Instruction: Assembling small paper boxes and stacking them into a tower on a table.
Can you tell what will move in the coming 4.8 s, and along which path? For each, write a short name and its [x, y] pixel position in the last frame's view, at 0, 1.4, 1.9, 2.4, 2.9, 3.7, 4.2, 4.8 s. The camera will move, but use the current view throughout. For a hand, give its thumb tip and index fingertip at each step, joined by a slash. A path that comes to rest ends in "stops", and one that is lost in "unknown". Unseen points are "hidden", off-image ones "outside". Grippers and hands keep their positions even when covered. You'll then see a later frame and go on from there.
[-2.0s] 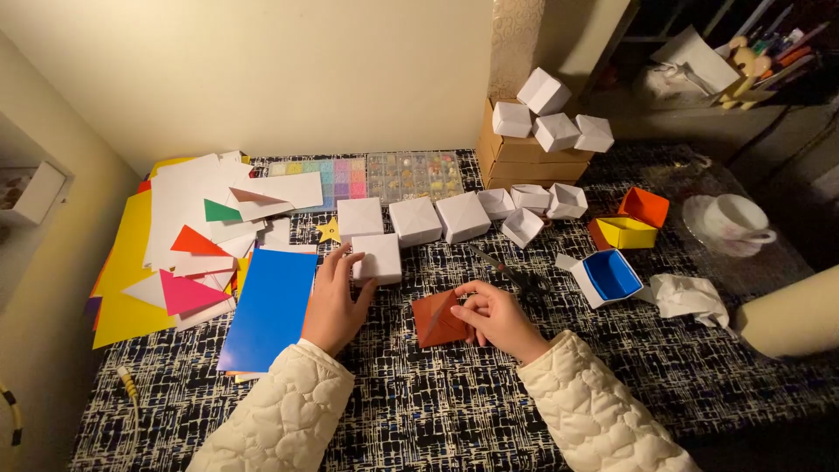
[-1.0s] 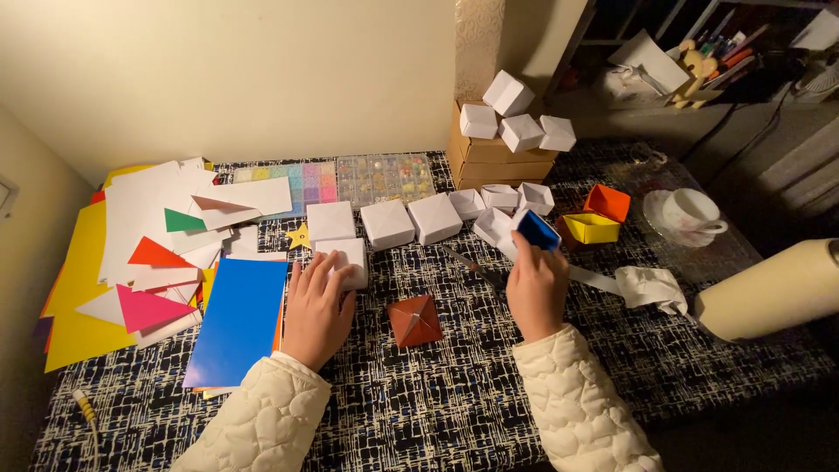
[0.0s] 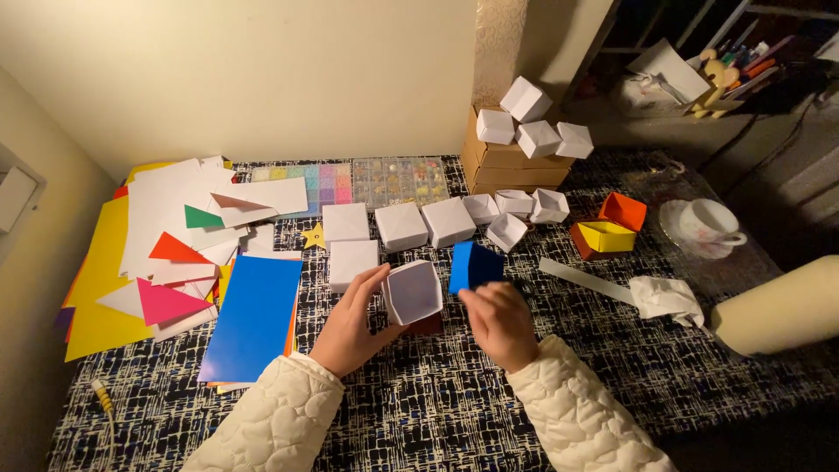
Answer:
blue paper box: [475, 267] [579, 273] stops
open white paper box: [413, 292] [419, 299] [421, 300] [416, 293] [388, 272] [374, 265] [379, 267] [396, 281]
yellow paper box: [607, 236] [604, 226] [642, 253] stops
brown paper box: [422, 325] [422, 325] [422, 325] [422, 325] [422, 325] [405, 309] [409, 313] [427, 302]
brown paper box: [582, 243] [582, 243] [582, 243] [595, 223] [454, 278] [449, 263] stops
left hand: [401, 326]/[388, 268] [399, 336]/[393, 273] [398, 334]/[394, 274] [399, 332]/[387, 267] [386, 305]/[352, 249] [377, 298]/[348, 248] [381, 298]/[350, 247] [393, 321]/[371, 261]
right hand: [471, 304]/[457, 293] [607, 246]/[611, 236] [642, 267]/[644, 262] [606, 242]/[602, 237] [477, 289]/[474, 291] [412, 324]/[420, 292] [410, 337]/[416, 301] [449, 304]/[446, 301]

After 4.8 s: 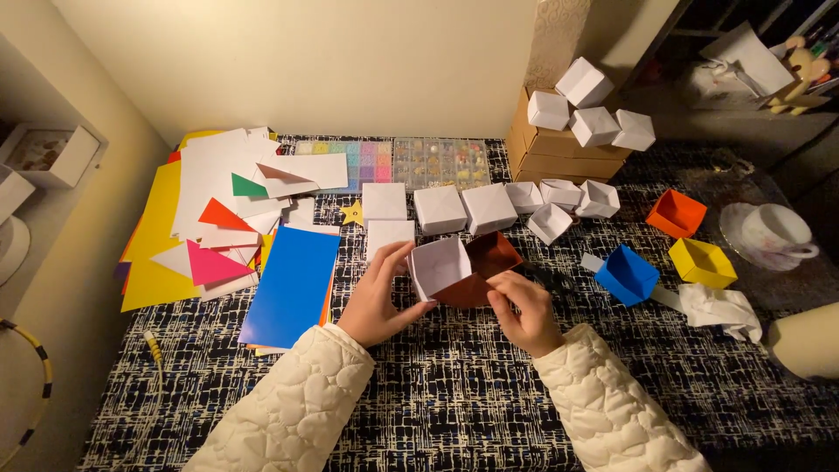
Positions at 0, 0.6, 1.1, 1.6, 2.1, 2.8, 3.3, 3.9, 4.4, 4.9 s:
open white paper box: [439, 267] [463, 329] [462, 326] [461, 322] [461, 315] [462, 317] [466, 320] [462, 318] [454, 287] [455, 288]
brown paper box: [465, 291] [463, 305] [463, 300] [463, 309] [461, 315] [460, 317] [464, 320] [461, 317] [445, 305] [444, 306]
left hand: [430, 306]/[414, 245] [450, 346]/[448, 267] [447, 334]/[447, 276] [446, 337]/[444, 284] [448, 339]/[445, 281] [449, 339]/[447, 286] [449, 338]/[448, 290] [451, 337]/[445, 298] [441, 314]/[445, 280] [440, 307]/[449, 282]
right hand: [488, 295]/[485, 292] [477, 283]/[467, 275] [482, 280]/[472, 271] [477, 284]/[470, 280] [472, 295]/[467, 294] [471, 292]/[472, 298] [466, 297]/[477, 302] [468, 299]/[468, 305] [457, 314]/[449, 306] [462, 309]/[452, 311]

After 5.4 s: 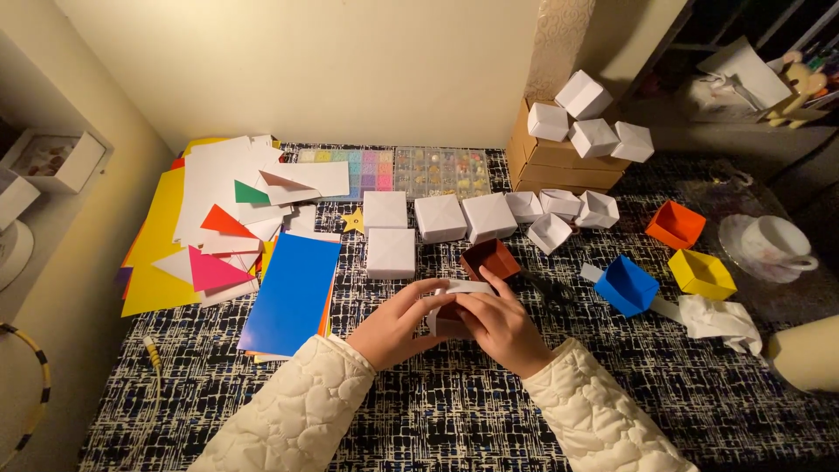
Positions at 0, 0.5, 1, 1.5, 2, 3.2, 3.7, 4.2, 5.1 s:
open white paper box: [459, 307] [458, 316] [459, 302] [463, 306] [459, 314] [462, 318] [467, 317] [469, 307] [464, 328]
brown paper box: [450, 312] [454, 317] [459, 298] [462, 302] [459, 310] [462, 315] [466, 316] [467, 306] [460, 326]
left hand: [446, 332]/[455, 296] [447, 342]/[448, 296] [447, 343]/[442, 283] [443, 324]/[450, 285] [438, 329]/[448, 295] [454, 339]/[444, 295] [449, 337]/[455, 294] [448, 324]/[456, 289] [441, 360]/[456, 293]
right hand: [459, 311]/[453, 301] [463, 306]/[454, 294] [484, 289]/[483, 264] [483, 288]/[478, 273] [480, 290]/[474, 284] [483, 293]/[468, 290] [490, 297]/[470, 286] [489, 293]/[477, 281] [481, 306]/[471, 286]

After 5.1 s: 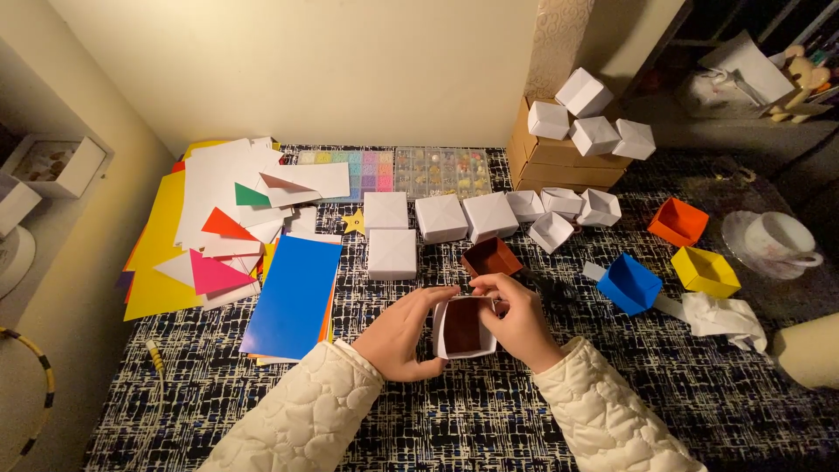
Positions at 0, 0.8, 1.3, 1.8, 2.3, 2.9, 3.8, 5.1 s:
open white paper box: [465, 328] [463, 336] [467, 337] [472, 342] [476, 332] [471, 303] [455, 293] [447, 283]
brown paper box: [461, 326] [461, 335] [463, 336] [473, 337] [476, 327] [470, 304] [458, 293] [446, 283]
brown paper box: [490, 258] [490, 258] [490, 258] [490, 258] [490, 258] [490, 258] [490, 258] [509, 249]
left hand: [443, 361]/[457, 293] [432, 359]/[461, 296] [435, 360]/[464, 299] [450, 346]/[466, 302] [469, 369]/[463, 303] [451, 347]/[443, 272] [442, 326]/[433, 266] [430, 312]/[419, 253]
right hand: [482, 305]/[472, 286] [473, 311]/[461, 298] [474, 310]/[463, 299] [468, 310]/[460, 302] [475, 302]/[471, 298] [491, 285]/[480, 265] [460, 323]/[478, 257] [501, 279]/[549, 238]

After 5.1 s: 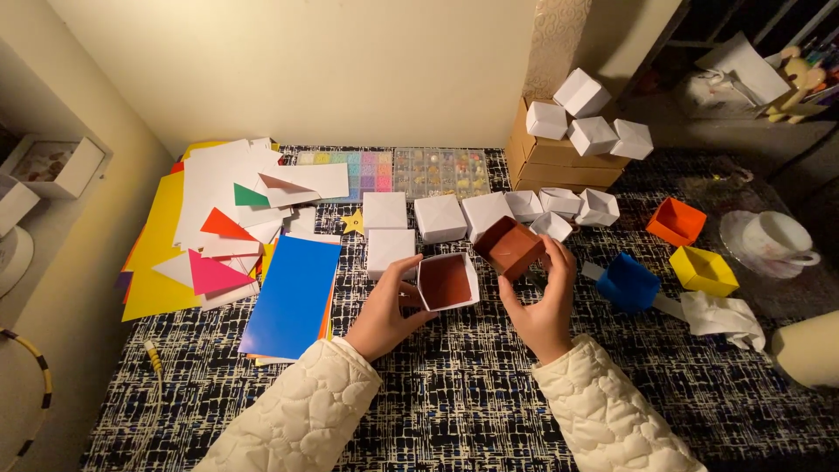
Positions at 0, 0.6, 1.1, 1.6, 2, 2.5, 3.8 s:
open white paper box: [447, 282] [452, 290] [451, 290] [446, 299] [448, 303] [449, 304] [458, 296]
brown paper box: [509, 248] [510, 254] [498, 281] [465, 304] [461, 304] [463, 308] [459, 297]
left hand: [430, 311]/[419, 252] [432, 324]/[427, 263] [432, 321]/[426, 264] [441, 328]/[438, 271] [441, 330]/[442, 274] [442, 331]/[443, 275] [447, 336]/[437, 263]
right hand: [501, 278]/[548, 237] [503, 281]/[556, 243] [483, 308]/[523, 266] [455, 335]/[458, 293] [452, 335]/[452, 293] [452, 334]/[448, 296] [475, 296]/[474, 265]

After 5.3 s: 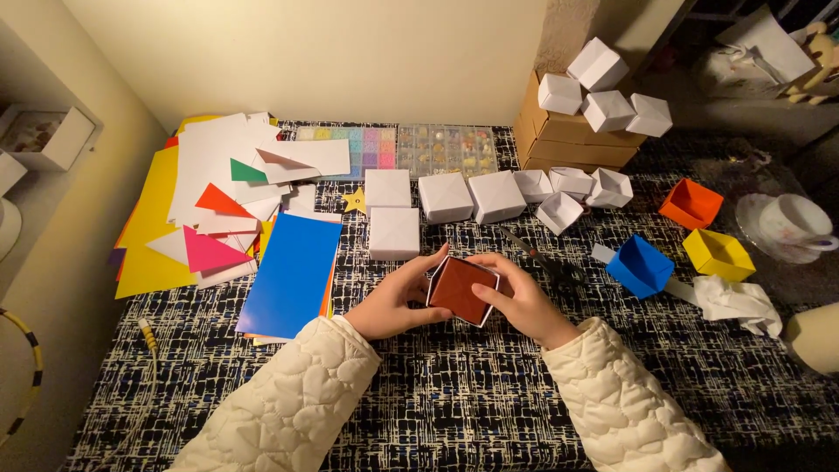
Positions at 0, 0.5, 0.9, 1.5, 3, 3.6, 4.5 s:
open white paper box: [463, 291] [456, 288] [457, 288] [457, 296] [462, 279] [462, 285] [458, 266]
brown paper box: [463, 290] [456, 288] [457, 288] [457, 296] [462, 279] [462, 285] [458, 258]
left hand: [451, 320]/[448, 249] [437, 282]/[441, 254] [445, 296]/[447, 252] [442, 280]/[448, 261] [456, 327]/[442, 244] [451, 315]/[455, 267] [423, 270]/[431, 240]
right hand: [471, 289]/[467, 260] [468, 296]/[468, 255] [477, 278]/[471, 255] [476, 277]/[466, 263] [461, 314]/[472, 246] [462, 319]/[467, 255] [480, 287]/[483, 242]

